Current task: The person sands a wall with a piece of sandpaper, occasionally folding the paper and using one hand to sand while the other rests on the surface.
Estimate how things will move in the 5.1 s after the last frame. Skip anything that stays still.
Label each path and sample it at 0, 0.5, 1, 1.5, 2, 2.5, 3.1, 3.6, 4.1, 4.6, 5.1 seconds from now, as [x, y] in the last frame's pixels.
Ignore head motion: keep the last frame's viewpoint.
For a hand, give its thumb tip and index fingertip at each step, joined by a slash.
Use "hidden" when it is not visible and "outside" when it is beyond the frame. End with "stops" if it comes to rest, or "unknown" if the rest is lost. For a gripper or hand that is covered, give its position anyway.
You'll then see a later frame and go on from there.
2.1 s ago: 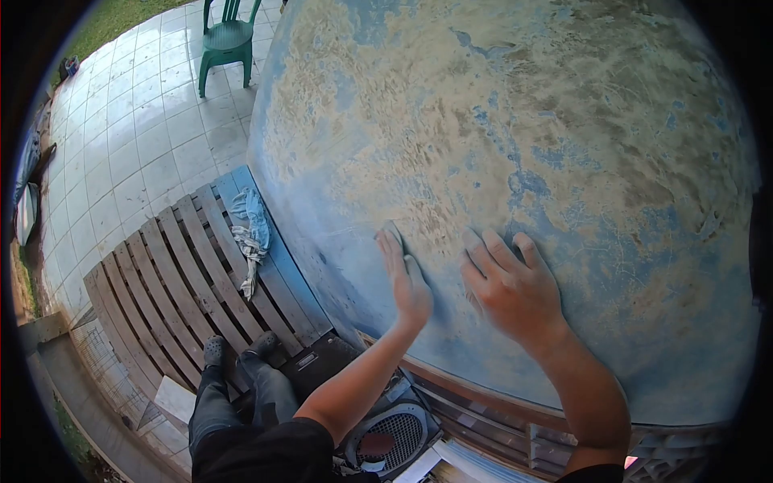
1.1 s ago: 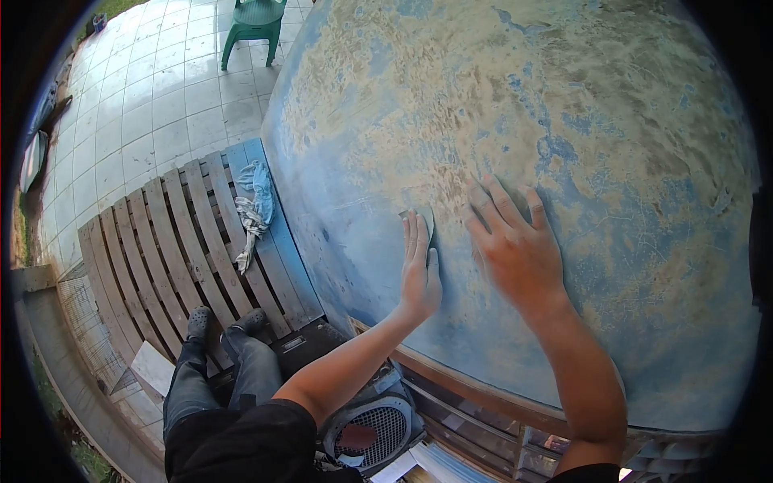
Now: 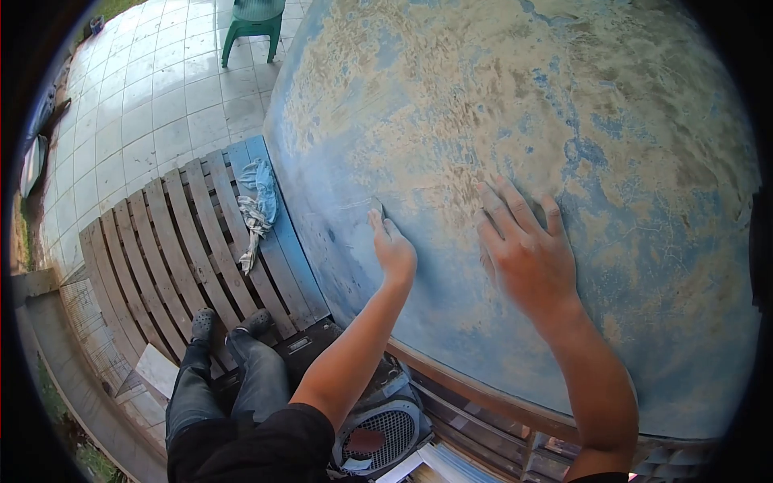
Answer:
piece of sandpaper: [378, 210] [370, 226] [403, 214] [419, 229] [425, 235] [417, 231] [395, 219] [374, 212] [365, 214] [370, 211] [379, 214]
left hand: [390, 225]/[375, 209] [378, 230]/[367, 218] [411, 236]/[398, 203] [413, 259]/[414, 217] [412, 263]/[414, 223] [407, 251]/[405, 218] [391, 243]/[386, 207] [377, 232]/[367, 204] [373, 236]/[363, 214] [382, 228]/[370, 213] [393, 240]/[380, 215]
right hand: [488, 238]/[485, 217] [489, 237]/[485, 217] [489, 240]/[487, 227] [487, 239]/[483, 221] [485, 244]/[481, 225] [484, 242]/[481, 225] [479, 243]/[477, 228] stops

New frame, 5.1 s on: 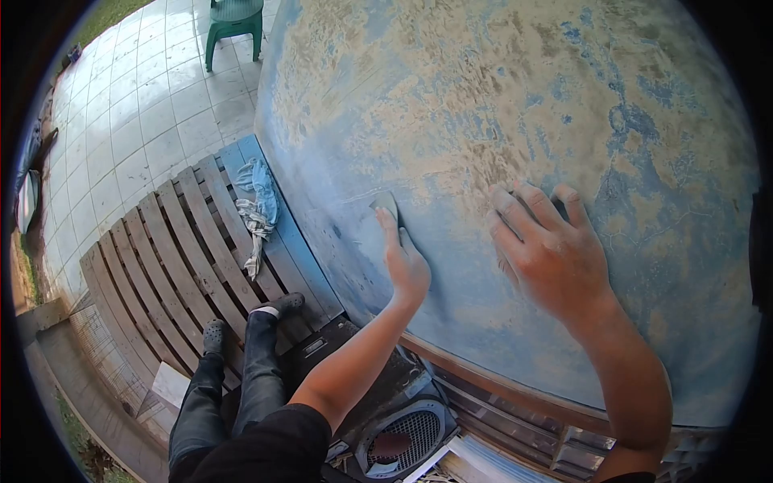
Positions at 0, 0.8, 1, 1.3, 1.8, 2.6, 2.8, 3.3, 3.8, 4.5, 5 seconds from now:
piece of sandpaper: [386, 205] [422, 213] [423, 215] [383, 202] [376, 205] [439, 226] [433, 215] [465, 249] [450, 246] [372, 202] [369, 180]
left hand: [405, 234]/[387, 207] [413, 243]/[409, 206] [422, 249]/[412, 209] [400, 231]/[382, 197] [392, 237]/[374, 206] [432, 247]/[426, 208] [436, 236]/[427, 197] [450, 260]/[446, 223] [433, 259]/[429, 221] [384, 218]/[366, 197] [387, 199]/[371, 176]
right hand: [506, 235]/[501, 220] [504, 242]/[498, 223] [505, 241]/[500, 222] [501, 242]/[495, 222] [498, 246]/[491, 226] [495, 246]/[490, 228] [495, 245]/[494, 232] [485, 234]/[484, 226] stops

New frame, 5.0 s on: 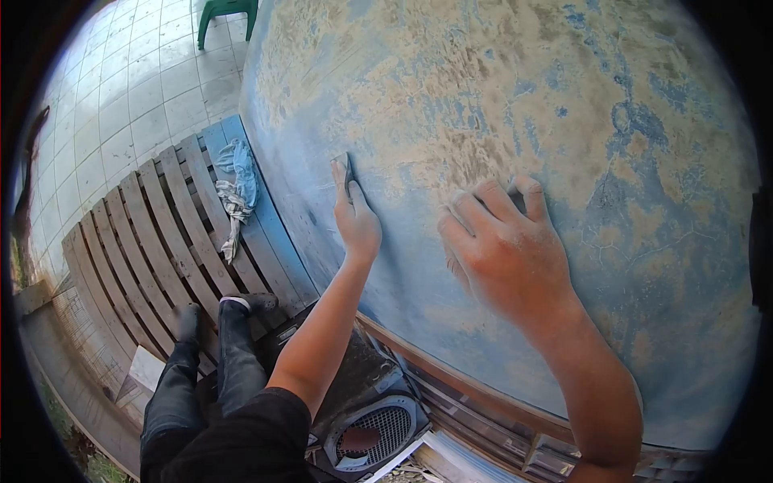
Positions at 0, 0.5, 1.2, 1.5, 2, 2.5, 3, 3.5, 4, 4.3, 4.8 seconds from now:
piece of sandpaper: [343, 167] [350, 180] [400, 217] [350, 205] [325, 203] [329, 206] [338, 209] [352, 198] [391, 223] [347, 216] [352, 206]
left hand: [361, 188]/[346, 163] [363, 198]/[343, 174] [395, 237]/[388, 203] [359, 228]/[344, 206] [332, 211]/[325, 202] [335, 213]/[328, 201] [345, 220]/[332, 197] [359, 217]/[345, 190] [396, 245]/[376, 214] [360, 223]/[349, 221] [366, 216]/[350, 210]
right hand: [458, 236]/[455, 224] [457, 239]/[454, 221] [451, 236]/[449, 222] [447, 241]/[449, 227] [447, 244]/[447, 229] [446, 244]/[446, 229] [442, 242]/[435, 224] [435, 245]/[430, 226] [435, 248]/[434, 235] [556, 245]/[554, 224] [595, 194]/[599, 175]

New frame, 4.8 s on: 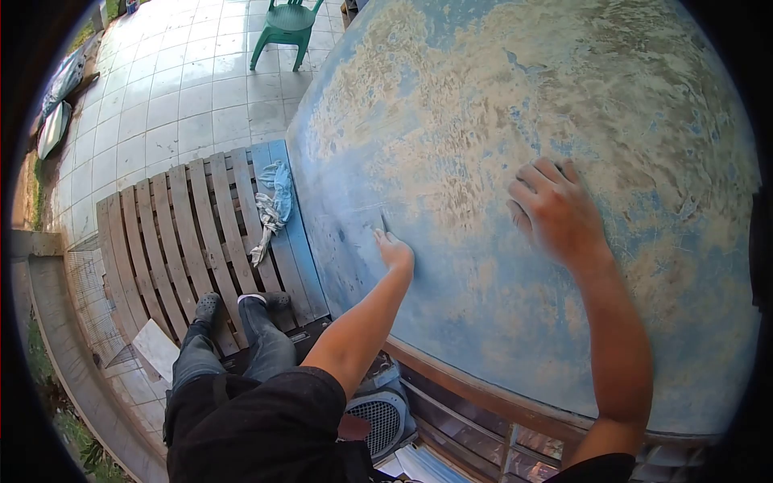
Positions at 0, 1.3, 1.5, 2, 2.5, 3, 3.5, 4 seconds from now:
piece of sandpaper: [379, 225] [419, 222] [380, 217] [387, 206] [382, 207] [388, 215] [396, 216] [405, 218]
left hand: [389, 232]/[377, 229] [417, 241]/[410, 215] [387, 231]/[375, 219] [396, 218]/[384, 205] [392, 224]/[381, 207] [397, 231]/[386, 215] [404, 238]/[394, 216] [403, 240]/[393, 216]
right hand: [519, 207]/[518, 195] [508, 208]/[513, 210] [507, 209]/[512, 209] [505, 215]/[510, 215] [503, 217]/[507, 216] [504, 219]/[508, 215] [503, 226]/[505, 218] [504, 217]/[505, 211]

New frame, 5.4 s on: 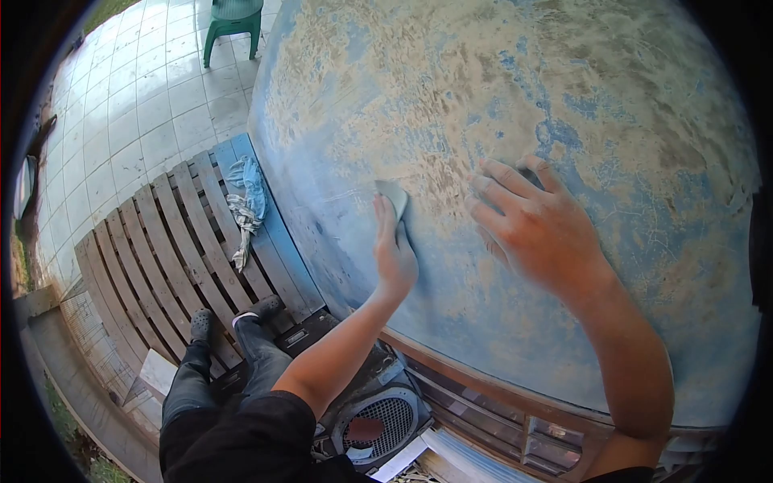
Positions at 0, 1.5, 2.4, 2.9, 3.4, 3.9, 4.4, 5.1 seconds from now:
piece of sandpaper: [394, 199] [404, 200] [392, 152] [387, 152] [434, 217] [423, 208] [385, 196] [381, 193]
left hand: [394, 226]/[384, 195] [395, 229]/[393, 194] [395, 193]/[384, 155] [395, 182]/[379, 153] [416, 240]/[414, 206] [413, 232]/[412, 199] [392, 222]/[387, 193] [387, 217]/[372, 188]
right hand: [487, 217]/[480, 206] [490, 224]/[482, 207] [487, 220]/[484, 212] [484, 228]/[482, 222] [483, 223]/[482, 217] [485, 221]/[482, 219] [485, 218]/[481, 211] [485, 218]/[481, 212]

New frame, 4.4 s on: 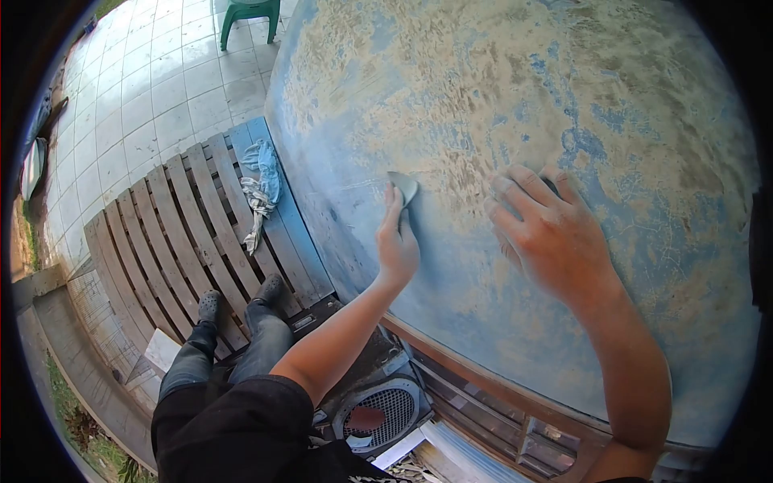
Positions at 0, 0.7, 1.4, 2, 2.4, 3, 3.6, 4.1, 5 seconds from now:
piece of sandpaper: [403, 188] [399, 185] [365, 151] [381, 168] [375, 172] [435, 207] [418, 201] [394, 185] [402, 185]
left hand: [409, 215]/[406, 185] [404, 209]/[391, 180] [376, 153]/[363, 147] [392, 176]/[371, 156] [386, 179]/[368, 163] [439, 228]/[430, 191] [426, 220]/[421, 184] [408, 203]/[400, 171] [411, 209]/[408, 176]

